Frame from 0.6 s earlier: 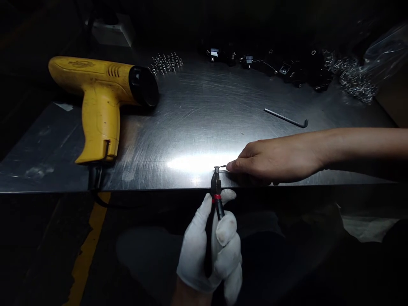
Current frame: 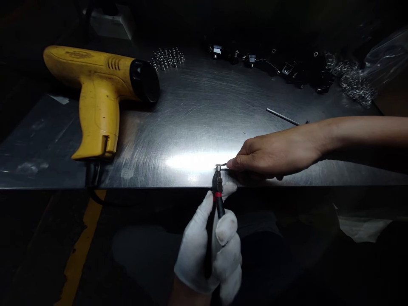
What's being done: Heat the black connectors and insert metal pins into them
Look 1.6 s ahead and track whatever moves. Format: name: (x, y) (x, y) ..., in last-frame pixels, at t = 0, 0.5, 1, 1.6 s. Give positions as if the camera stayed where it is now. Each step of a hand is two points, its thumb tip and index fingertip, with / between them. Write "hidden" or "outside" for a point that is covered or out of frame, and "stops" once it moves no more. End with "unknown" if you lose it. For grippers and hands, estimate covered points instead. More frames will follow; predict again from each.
left hand: (212, 199)/(220, 236) (215, 201)/(217, 241) (216, 201)/(217, 241) (219, 196)/(211, 233)
right hand: (232, 168)/(260, 181) (228, 170)/(256, 181) (230, 174)/(255, 187) (233, 169)/(247, 169)

